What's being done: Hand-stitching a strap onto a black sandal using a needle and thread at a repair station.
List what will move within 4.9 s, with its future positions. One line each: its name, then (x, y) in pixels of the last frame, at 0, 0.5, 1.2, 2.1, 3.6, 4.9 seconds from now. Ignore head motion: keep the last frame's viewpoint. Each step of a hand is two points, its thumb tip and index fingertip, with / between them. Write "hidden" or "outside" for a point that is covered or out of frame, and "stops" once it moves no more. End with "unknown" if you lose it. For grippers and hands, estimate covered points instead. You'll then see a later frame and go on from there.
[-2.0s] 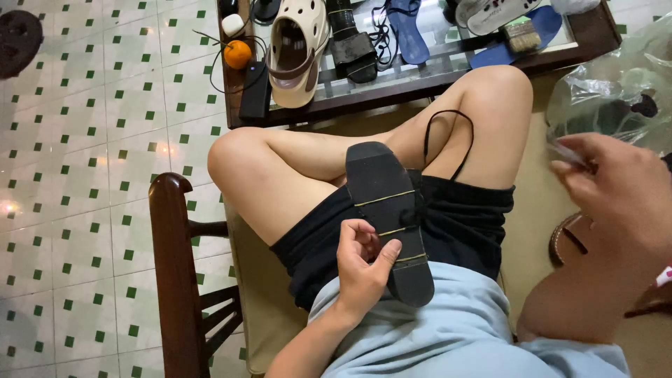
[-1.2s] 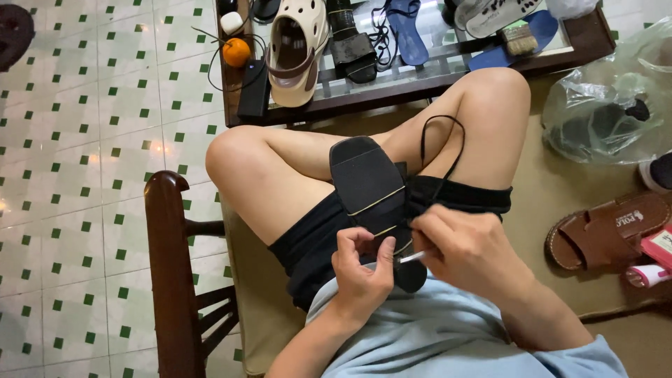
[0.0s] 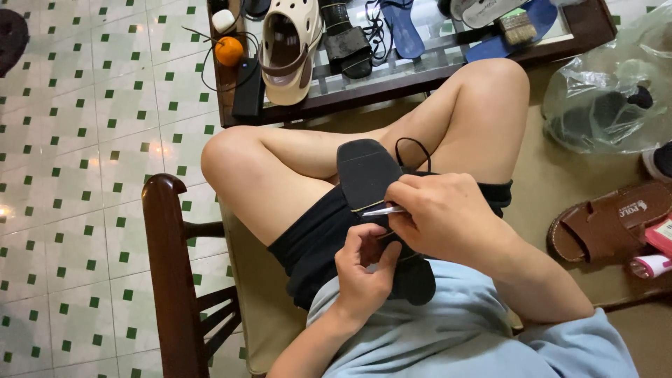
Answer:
small metal tweezers: (384, 211) (399, 286) (452, 271) (439, 235) hidden (411, 258)
left hand: (397, 245)/(384, 234) (384, 239)/(388, 225) (391, 242)/(385, 241) stops
right hand: (402, 203)/(409, 210) (404, 265)/(399, 268) (422, 251)/(416, 254) (417, 227)/(411, 202) (456, 334)/(460, 324) (404, 236)/(407, 236)

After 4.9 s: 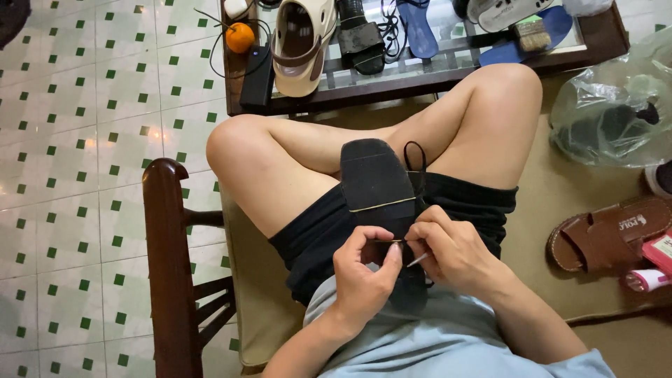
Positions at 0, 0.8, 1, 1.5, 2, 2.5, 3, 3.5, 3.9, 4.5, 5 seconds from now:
small metal tweezers: (419, 259) (430, 280) (441, 278) (430, 251) (422, 250) (419, 248) (409, 240) (416, 236) (424, 236) (419, 240) (413, 235)
left hand: (398, 245)/(391, 240) (404, 246)/(390, 253) (406, 246)/(389, 254) (404, 247)/(386, 257) (402, 246)/(387, 254) (403, 246)/(389, 254) (401, 245)/(389, 250) (398, 247)/(390, 251) stops
right hand: (413, 237)/(415, 237) (426, 249)/(421, 254) (427, 248)/(421, 250) (454, 256)/(446, 243) (449, 250)/(436, 243) (452, 246)/(430, 242) (435, 242)/(421, 240) (429, 233)/(428, 229) (439, 242)/(443, 236) (432, 247)/(435, 240) (426, 238)/(429, 233)

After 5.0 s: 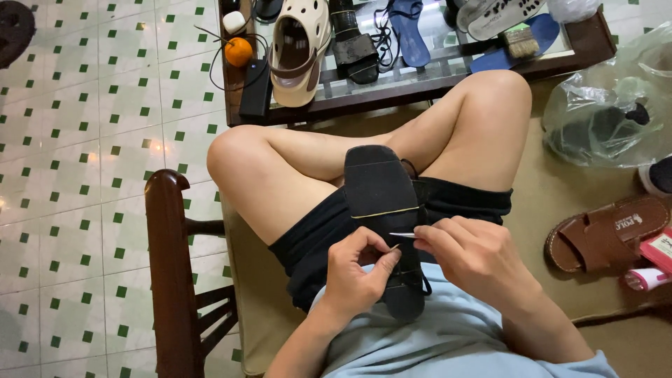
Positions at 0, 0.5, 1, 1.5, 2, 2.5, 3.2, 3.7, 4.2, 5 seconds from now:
black sandal with rubber bands and laces: (387, 230) (381, 226) (375, 221) (376, 221) (376, 220) (378, 219) (379, 219) (374, 221) (370, 221) (380, 225)
small metal tweezers: (406, 235) (424, 222) (400, 239) (404, 235) (401, 235) (397, 234) (404, 222) (404, 224) (396, 234) (406, 225)
left hand: (398, 252)/(386, 257) (391, 248)/(382, 253) (383, 242)/(379, 247) (386, 240)/(378, 246) (385, 241)/(379, 246) (384, 238)/(380, 245) (393, 240)/(364, 207) (377, 229)/(383, 211) (373, 240)/(372, 253) (383, 240)/(383, 252)
right hand: (419, 237)/(422, 233) (434, 229)/(441, 225) (414, 247)/(418, 245) (420, 243)/(423, 240) (415, 244)/(420, 243) (411, 241)/(421, 246) (421, 228)/(412, 229) (420, 232)/(415, 231) (408, 241)/(418, 240) (421, 233)/(428, 233)

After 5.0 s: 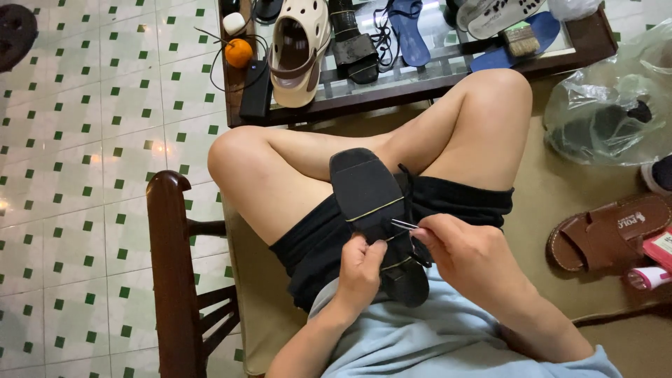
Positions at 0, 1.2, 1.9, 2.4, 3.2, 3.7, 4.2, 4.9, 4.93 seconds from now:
small metal tweezers: (406, 225) (400, 216) (400, 237) (397, 237) (421, 234) (401, 238) (392, 217) (369, 148) (370, 149)
left hand: (383, 240)/(383, 252) (386, 244)/(371, 265) (382, 242)/(369, 267) (381, 243)/(368, 268) (383, 243)/(367, 263) (385, 242)/(385, 257) (389, 243)/(381, 263) (388, 247)/(369, 261) (388, 246)/(369, 262)
right hand: (421, 232)/(428, 233) (415, 224)/(419, 221) (408, 244)/(421, 241) (406, 241)/(429, 256) (434, 240)/(444, 234) (409, 243)/(431, 250) (406, 219)/(426, 234) (396, 143)/(401, 156) (409, 151)/(405, 161)

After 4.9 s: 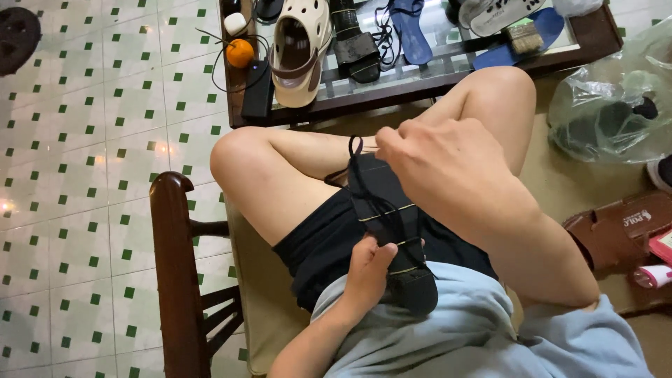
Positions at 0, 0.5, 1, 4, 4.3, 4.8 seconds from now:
black sandal with rubber bands and laces: (392, 231) (385, 224) (384, 224) (264, 169) (341, 188) (352, 206)
small metal tweezers: (373, 148) (403, 231) (402, 237) hidden (430, 239) (419, 226)
left hand: (392, 246)/(372, 262) (387, 242)/(376, 261) (387, 241)/(380, 262) (294, 187)/(300, 203) (351, 209)/(357, 217) (363, 225)/(367, 226)
right hand: (413, 150)/(409, 160) (425, 234)/(439, 247) (425, 238)/(429, 250) (605, 221)/(616, 183) (405, 223)/(406, 210) (384, 223)/(387, 232)

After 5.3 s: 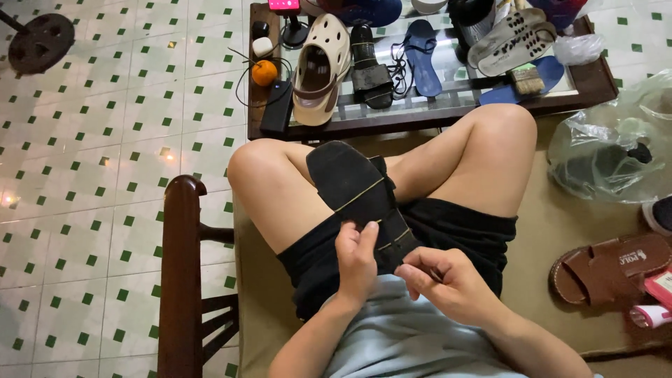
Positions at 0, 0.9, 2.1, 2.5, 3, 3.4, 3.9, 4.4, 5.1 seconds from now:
black sandal with rubber bands and laces: (368, 207) (375, 221) (398, 242) (396, 240) (398, 238) (398, 239) (400, 244) (399, 243) (394, 239)
small metal tweezers: (436, 275) (461, 258) (452, 256) (448, 256) (448, 256) (452, 261) (443, 279) (443, 291) (454, 299)
left hand: (372, 223)/(367, 238) (389, 240)/(380, 221) (397, 264)/(403, 245) (403, 249)/(402, 247) (404, 258)/(403, 245) (407, 265)/(405, 240) (412, 280)/(409, 252) (413, 272)/(410, 246) (404, 262)/(400, 243)
right hand: (400, 269)/(405, 287) (427, 239)/(421, 248) (422, 257)/(415, 242) (418, 258)/(411, 243) (417, 253)/(412, 245) (419, 251)/(414, 247) (426, 265)/(411, 259) (439, 274)/(407, 271) (441, 273)/(411, 279)

